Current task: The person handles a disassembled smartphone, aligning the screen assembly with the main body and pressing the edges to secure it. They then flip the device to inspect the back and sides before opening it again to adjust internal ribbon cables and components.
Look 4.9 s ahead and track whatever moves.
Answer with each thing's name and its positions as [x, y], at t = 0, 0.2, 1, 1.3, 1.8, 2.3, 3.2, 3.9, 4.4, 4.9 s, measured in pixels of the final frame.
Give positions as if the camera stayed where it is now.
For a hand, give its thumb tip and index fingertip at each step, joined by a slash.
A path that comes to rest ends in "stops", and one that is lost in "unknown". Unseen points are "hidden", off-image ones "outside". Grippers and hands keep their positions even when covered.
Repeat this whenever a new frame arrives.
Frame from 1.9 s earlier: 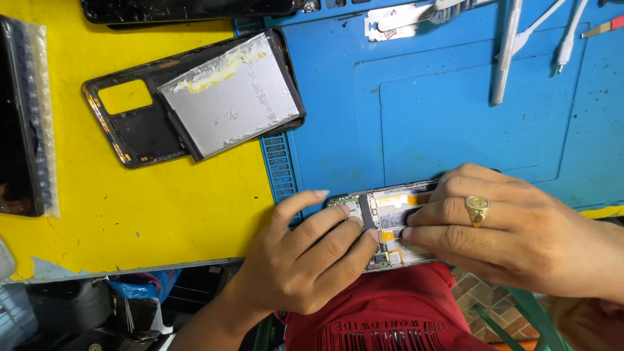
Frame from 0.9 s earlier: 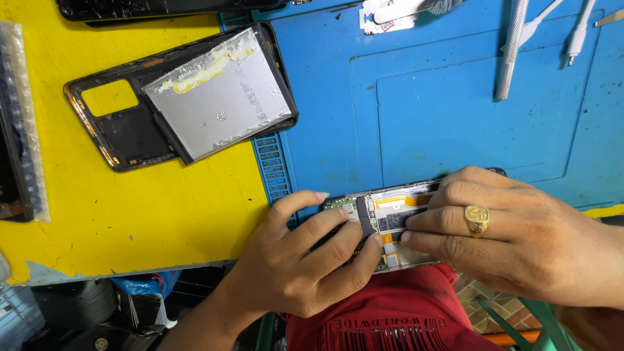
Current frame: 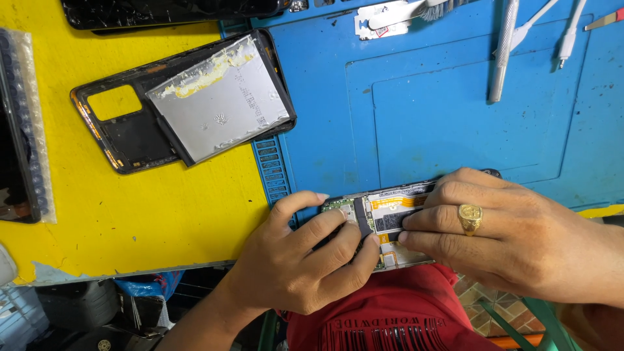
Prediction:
disassembled smartphone with exposed green circuit board and orange ribbon cable: [410, 223] [411, 223] [411, 224] [413, 224] [413, 225] [420, 232] [551, 80] [496, 121] [501, 132] [500, 149]
left hand: [377, 251]/[375, 247] [378, 250]/[374, 247] [369, 243]/[373, 241] [374, 242]/[373, 247] [373, 246]/[376, 253] [367, 252]/[377, 246] [568, 80]/[567, 31] [500, 110]/[494, 98] [513, 111]/[468, 137] [510, 126]/[477, 139]
right hand: [428, 263]/[400, 241] [428, 263]/[400, 241] [427, 261]/[404, 246] [424, 263]/[405, 246] [426, 270]/[406, 247] [451, 258]/[425, 238] [586, 4]/outside [528, 64]/[527, 65] [559, 70]/[530, 63] [565, 62]/[534, 75]

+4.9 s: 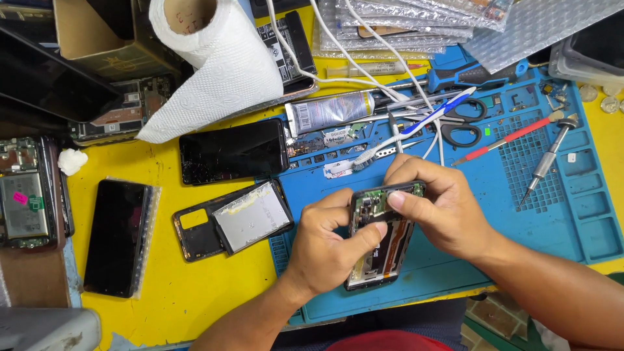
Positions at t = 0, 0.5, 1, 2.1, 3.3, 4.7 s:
disassembled smartphone with exposed green circuit board and orange ribbon cable: [381, 235] [367, 216] [407, 169] [410, 170] [359, 139] [332, 187]
left hand: [381, 223]/[372, 231] [360, 198]/[365, 198] [387, 231]/[398, 205] [399, 233]/[403, 222] [364, 208]/[367, 193] [350, 216]/[361, 218]
right hand: [392, 196]/[391, 199] [383, 191]/[382, 179] [431, 143]/[431, 128] [433, 149]/[431, 129] [381, 218]/[380, 172] [370, 238]/[360, 213]

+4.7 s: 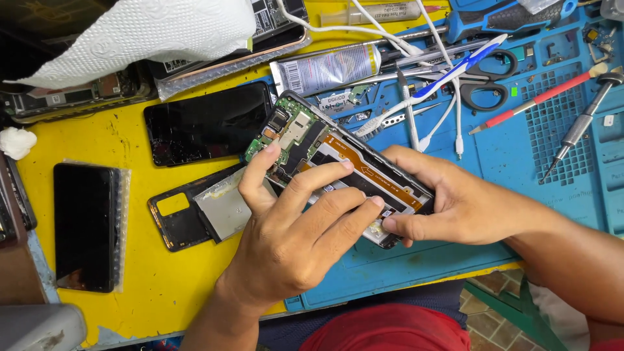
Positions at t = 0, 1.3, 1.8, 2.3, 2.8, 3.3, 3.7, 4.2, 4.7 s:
disassembled smartphone with exposed green circuit board and orange ribbon cable: [338, 169] [340, 165] [358, 156] [399, 146] [402, 156] [397, 167] [386, 166] [361, 141] [356, 195]
left hand: [364, 208]/[377, 207] [365, 199]/[377, 203] [359, 212]/[365, 203] [374, 198]/[359, 143] [380, 198]/[367, 153] [383, 192]/[368, 165] [374, 186]/[369, 157] [343, 177]/[285, 114] [377, 216]/[377, 204]
right hand: [384, 227]/[370, 196] [378, 214]/[383, 191] [381, 205]/[369, 166] [379, 196]/[382, 169] [386, 183]/[377, 174] [386, 179]/[394, 193] [390, 183]/[389, 181] [397, 181]/[381, 160] [400, 198]/[388, 202]

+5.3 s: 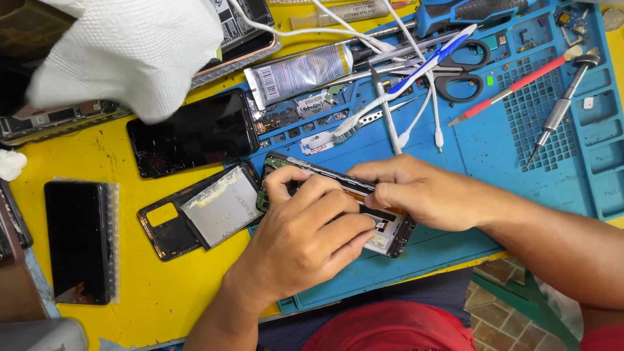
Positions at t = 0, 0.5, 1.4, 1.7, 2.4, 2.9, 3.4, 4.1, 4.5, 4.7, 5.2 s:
disassembled smartphone with exposed green circuit board and orange ribbon cable: [336, 204] [331, 200] [330, 196] [332, 191] [343, 183] [353, 194] [379, 231] [350, 189] [325, 119] [333, 131] [341, 159]
left hand: [374, 222]/[369, 227] [368, 217]/[367, 228] [370, 213]/[366, 222] [370, 208]/[370, 216] [294, 186]/[283, 172] [237, 154]/[302, 157] [358, 223]/[400, 212] [307, 192]/[379, 163] [235, 161]/[300, 128] [297, 159]/[311, 115] [316, 175]/[319, 138]
right hand: [377, 200]/[372, 208] [374, 200]/[366, 210] [373, 194]/[363, 206] [379, 190]/[355, 201] [385, 185]/[354, 182] [398, 186]/[368, 183] [411, 213]/[383, 185] [401, 160]/[393, 136] [379, 174]/[398, 144] [358, 193]/[345, 144] [349, 220]/[337, 182]

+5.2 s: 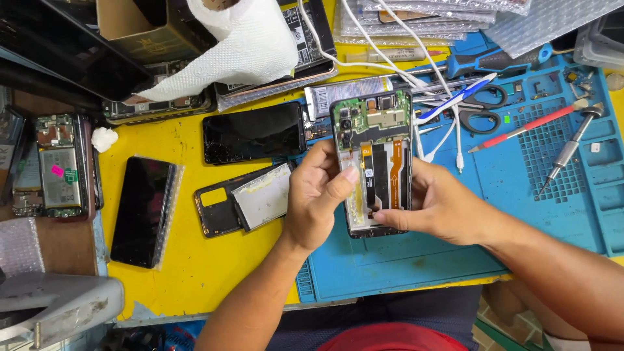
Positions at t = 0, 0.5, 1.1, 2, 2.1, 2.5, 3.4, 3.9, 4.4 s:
disassembled smartphone with exposed green circuit board and orange ribbon cable: [374, 163] [366, 175] [381, 162] [384, 156] [385, 156] [386, 154] [392, 159] [389, 156] [386, 165]
left hand: [355, 169]/[359, 142] [357, 168]/[359, 155] [376, 189]/[370, 147] [380, 192]/[377, 145] [380, 191]/[378, 144] [378, 184]/[381, 147] [386, 203]/[387, 149] [389, 190]/[385, 151] [381, 181]/[379, 155]
right hand: [373, 218]/[367, 185] [371, 227]/[359, 198] [384, 221]/[375, 189] [385, 220]/[378, 168] [385, 218]/[378, 167] [383, 212]/[384, 173] [388, 183]/[386, 170] [387, 189]/[385, 171] [391, 200]/[386, 191]

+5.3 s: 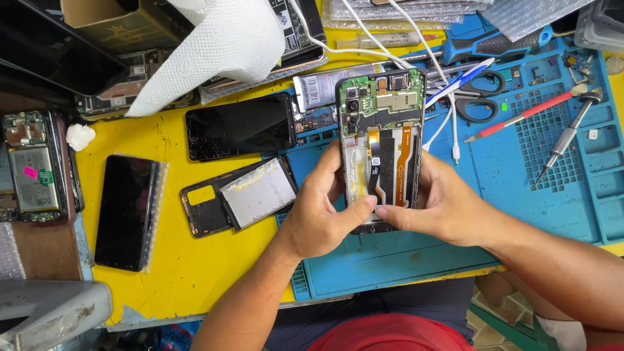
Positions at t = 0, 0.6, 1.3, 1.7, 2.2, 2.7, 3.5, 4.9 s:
disassembled smartphone with exposed green circuit board and orange ribbon cable: [381, 149] [381, 148] [386, 148] [383, 150] [381, 151] [389, 164] [389, 203] [394, 198]
left hand: [379, 197]/[370, 133] [371, 193]/[372, 138] [376, 182]/[377, 146] [368, 168]/[370, 154] [362, 167]/[371, 167] [383, 209]/[381, 168] [411, 243]/[391, 159] [399, 216]/[378, 199]
right hand: [376, 212]/[370, 177] [381, 202]/[378, 173] [378, 191]/[385, 175] [375, 195]/[384, 180] [376, 198]/[382, 180] [407, 159]/[388, 147] [416, 212]/[410, 179] [412, 237]/[408, 211]

